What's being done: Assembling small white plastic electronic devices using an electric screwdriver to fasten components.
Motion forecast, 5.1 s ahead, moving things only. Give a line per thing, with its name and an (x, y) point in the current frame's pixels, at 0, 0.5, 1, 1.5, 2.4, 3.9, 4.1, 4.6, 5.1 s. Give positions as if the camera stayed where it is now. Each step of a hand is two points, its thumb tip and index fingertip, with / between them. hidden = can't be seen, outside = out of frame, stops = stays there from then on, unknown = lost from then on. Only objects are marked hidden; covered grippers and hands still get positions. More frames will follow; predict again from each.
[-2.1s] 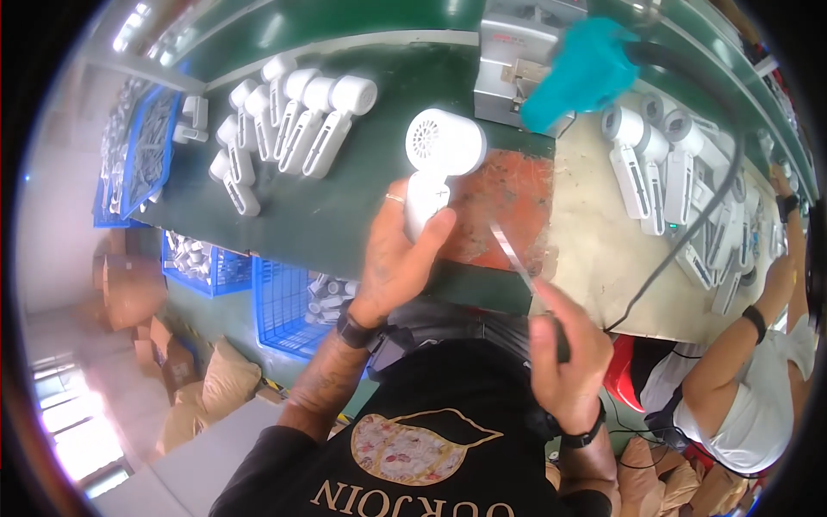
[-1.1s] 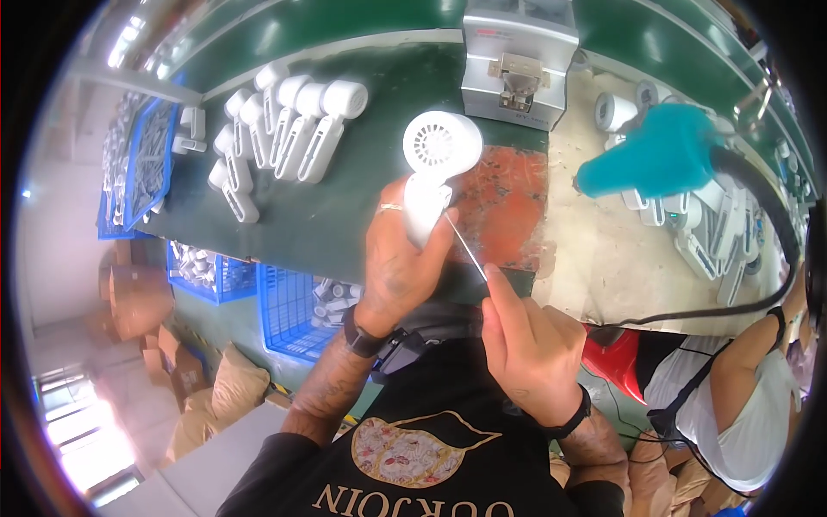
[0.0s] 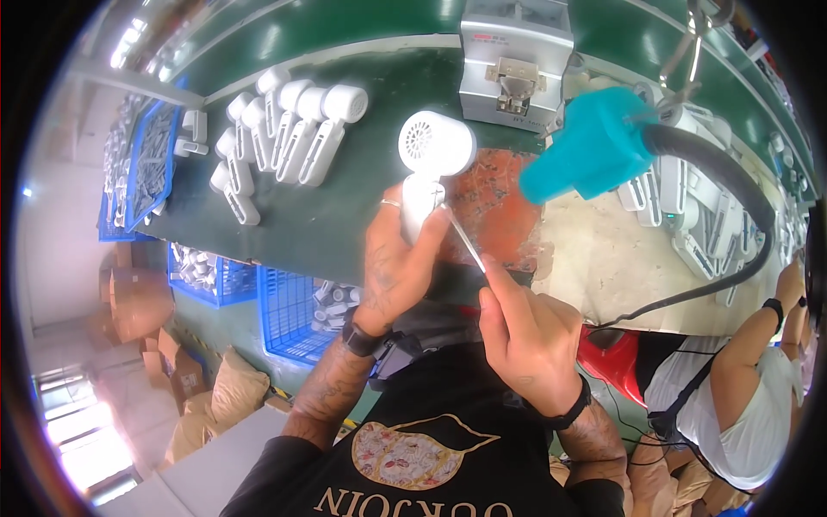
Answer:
teal electric screwdriver: (591, 147) (591, 147) (591, 147) (591, 147) (591, 147) (591, 147) (591, 147) (591, 147) (623, 135)
thin metal hand tool: (476, 256) (476, 260) (475, 255) (475, 257) (476, 262) (486, 252) (493, 256) hidden hidden
right hand: (490, 296)/(491, 261) (493, 300)/(492, 264) (495, 297)/(489, 258) (499, 301)/(493, 263) (497, 306)/(492, 267) (506, 296)/(500, 260) (507, 298)/(509, 257) (549, 257)/(561, 225) (562, 144)/(586, 100)

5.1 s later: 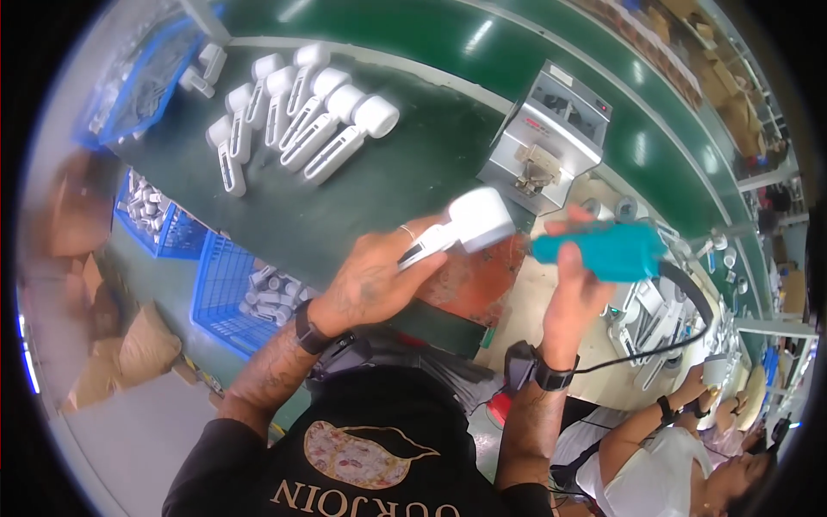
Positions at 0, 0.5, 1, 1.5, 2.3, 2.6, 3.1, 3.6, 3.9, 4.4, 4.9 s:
teal electric screwdriver: (602, 251) (647, 348) (620, 293) (607, 280) (615, 401) (609, 400) (604, 395) (621, 412) (610, 431) (654, 374) (611, 135)
white handheld fan: (452, 231) (522, 279) (522, 274) (526, 276) (498, 295) (449, 230) (367, 165) (379, 155) stops
white handheld fan: hidden hidden hidden hidden hidden hidden hidden (624, 287) (617, 281) (531, 287) (496, 268)
left hand: (436, 256)/(440, 220) (500, 296)/(533, 264) (504, 286)/(530, 250) (505, 287)/(529, 249) (449, 300)/(463, 273) (404, 271)/(407, 244) (338, 193)/(325, 192) (498, 246)/(491, 223) (617, 292)/(595, 271) (507, 280)/(501, 259) (499, 292)/(512, 256)
right hand: (554, 243)/(582, 208) (661, 365)/(622, 300) (625, 299)/(593, 249) (592, 275)/(575, 262) (620, 426)/(598, 361) (613, 426)/(591, 363) (601, 419)/(583, 359) (597, 426)/(581, 367) (585, 444)/(572, 382) (656, 392)/(615, 328) (600, 116)/(572, 120)

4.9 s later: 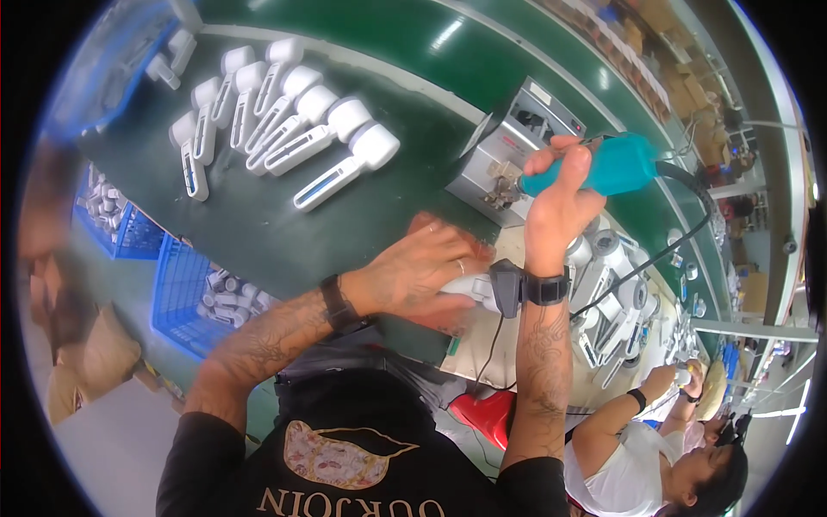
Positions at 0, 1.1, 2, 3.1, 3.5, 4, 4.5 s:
teal electric screwdriver: (594, 169) (582, 273) (587, 172) (575, 295) (590, 353) (585, 390) (585, 414)
white handheld fan: (473, 286) (474, 284) (471, 284) (477, 281) (473, 311) (373, 188) (342, 164)
left hand: (469, 304)/(482, 269) (470, 302)/(476, 273) (471, 299)/(475, 272) (466, 287)/(480, 262) (448, 310)/(464, 294) (400, 192)/(408, 154) (539, 256)/(533, 234)
right hand: (583, 146)/(553, 144) (567, 261)/(539, 245) (570, 150)/(545, 153) (561, 292)/(533, 274) (596, 361)/(555, 318) (592, 413)/(555, 365) (566, 427)/(547, 388)

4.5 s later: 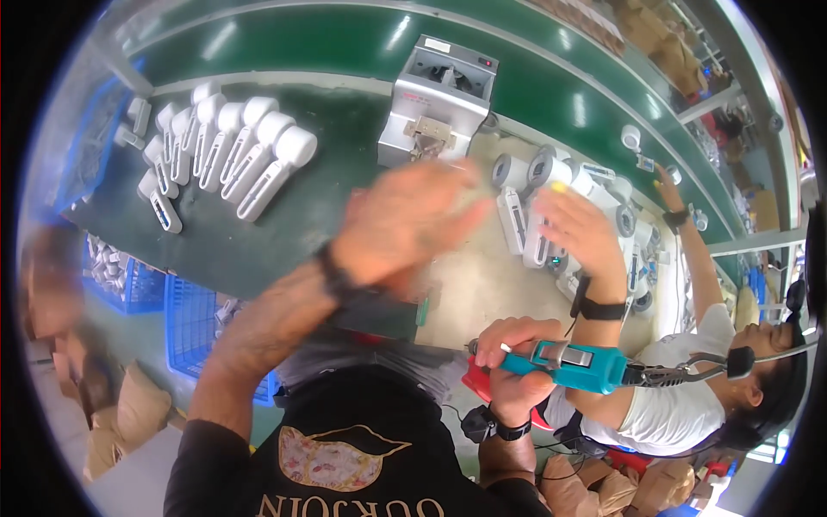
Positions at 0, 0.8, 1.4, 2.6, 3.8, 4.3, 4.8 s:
teal electric screwdriver: (563, 363) (562, 343) (482, 87) (492, 182) (493, 115) (488, 177) (491, 183)
white handheld fan: (540, 200) (439, 235) (405, 243) (408, 238) (403, 236) (399, 246) (395, 246)
left hand: (474, 199)/(461, 179) (430, 250)/(432, 228) (417, 256)/(417, 227) (419, 260)/(413, 227) (414, 242)/(414, 215) (408, 235)/(402, 220) (408, 234)/(389, 225)
right hand: (535, 382)/(512, 339) (549, 372)/(515, 315) (457, 69)/(443, 81) (473, 176)/(459, 182) (474, 90)/(449, 105) (502, 165)/(447, 154) (512, 177)/(447, 154)

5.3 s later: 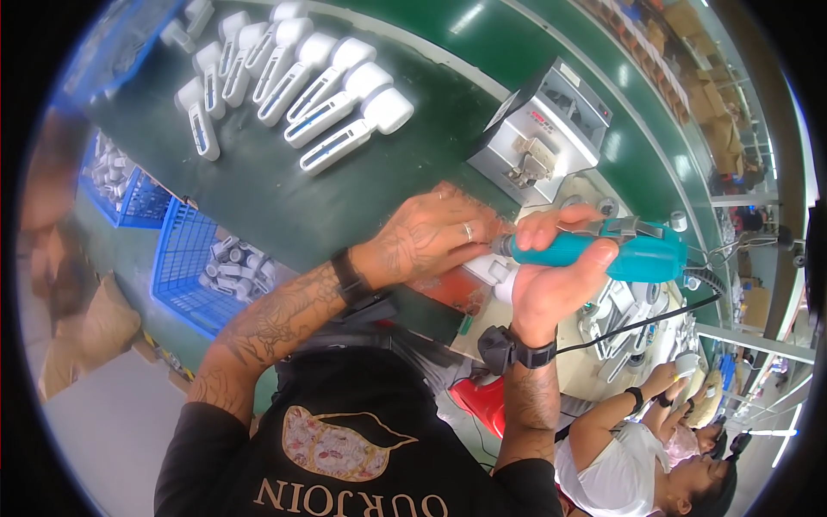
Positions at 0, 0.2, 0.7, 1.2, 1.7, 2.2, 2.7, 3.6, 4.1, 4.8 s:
teal electric screwdriver: (605, 252) (605, 255) (601, 255) (601, 256) (600, 265) (603, 303) (588, 302) (602, 400) (593, 410) (648, 246)
white handheld fan: (488, 269) (488, 269) (488, 271) (487, 268) (490, 272) (490, 265) (490, 267) (364, 155) stops
white handheld fan: (570, 235) (570, 235) (570, 235) (570, 235) (570, 235) (570, 235) (570, 235) (570, 235) (565, 242) (500, 258)
left hand: (482, 251)/(479, 237) (483, 251)/(476, 239) (483, 251)/(479, 240) (479, 249)/(477, 238) (488, 257)/(483, 239) (487, 259)/(490, 242) (478, 257)/(493, 244) (469, 197)/(467, 174) (568, 256)/(551, 231) (484, 263)/(499, 237)
right hand: (618, 254)/(563, 208) (620, 259)/(564, 208) (617, 260)/(560, 211) (618, 265)/(558, 212) (606, 276)/(557, 217) (605, 310)/(569, 259) (578, 302)/(553, 272) (599, 423)/(568, 367) (579, 428)/(559, 371) (657, 234)/(614, 194)

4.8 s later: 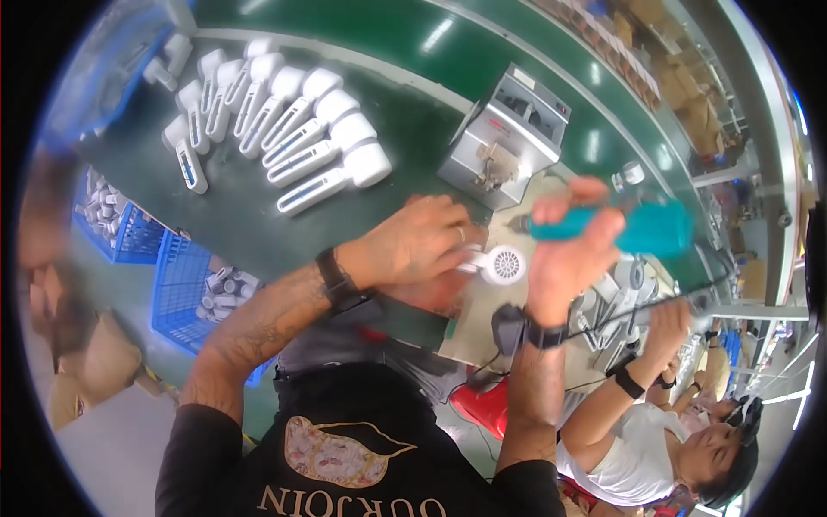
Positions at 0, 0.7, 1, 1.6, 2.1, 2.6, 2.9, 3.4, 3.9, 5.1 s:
teal electric screwdriver: (612, 227) (584, 204) (584, 234) (565, 230) (573, 153) (583, 260) (577, 267) (561, 262) (586, 353) (588, 390)
white handheld fan: (476, 261) (470, 257) (470, 257) (470, 255) (468, 260) (472, 255) (470, 260) (469, 258) (364, 204) (386, 189)
left hand: (461, 268)/(473, 241) (466, 271)/(478, 236) (465, 271)/(478, 237) (466, 271)/(476, 236) (467, 275)/(476, 242) (462, 264)/(479, 239) (461, 266)/(477, 240) (459, 265)/(473, 237) (357, 228)/(350, 209) (551, 286)/(551, 256)
right hand: (617, 214)/(573, 183) (565, 179)/(533, 173) (574, 222)/(545, 204) (551, 216)/(524, 214) (556, 130)/(532, 130) (585, 251)/(548, 227) (573, 261)/(539, 234) (544, 257)/(523, 244) (602, 372)/(559, 329) (579, 412)/(551, 360)

